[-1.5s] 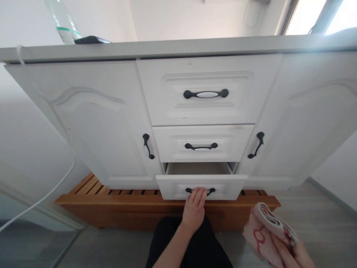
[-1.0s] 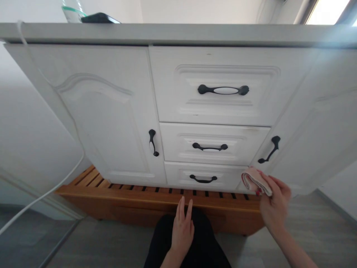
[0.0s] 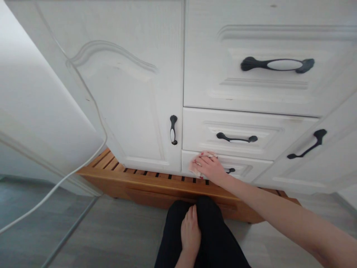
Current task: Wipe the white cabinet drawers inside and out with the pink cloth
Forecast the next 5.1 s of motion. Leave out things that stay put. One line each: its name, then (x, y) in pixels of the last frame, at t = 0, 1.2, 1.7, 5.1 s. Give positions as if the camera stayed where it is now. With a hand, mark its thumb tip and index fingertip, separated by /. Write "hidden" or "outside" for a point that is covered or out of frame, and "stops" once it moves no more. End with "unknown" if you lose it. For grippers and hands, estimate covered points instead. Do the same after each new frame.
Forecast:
pink patterned cloth: (200, 164) (185, 168) (183, 172) outside
left hand: (190, 223)/(194, 207) (187, 224)/(191, 208) (186, 223)/(190, 208) outside
right hand: (198, 166)/(194, 164) (186, 174)/(178, 172) (186, 177)/(179, 175) outside/(282, 261)

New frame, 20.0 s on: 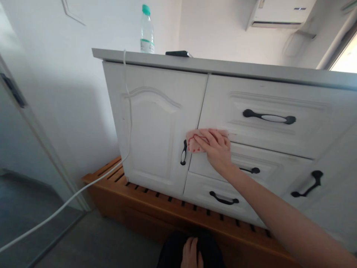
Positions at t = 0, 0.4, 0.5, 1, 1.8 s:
pink patterned cloth: (201, 140) (195, 164) (193, 174) (224, 155) (205, 177)
right hand: (205, 144)/(196, 137) (192, 167)/(187, 167) (189, 176)/(186, 177) (226, 159)/(217, 159) (208, 184)/(196, 180)

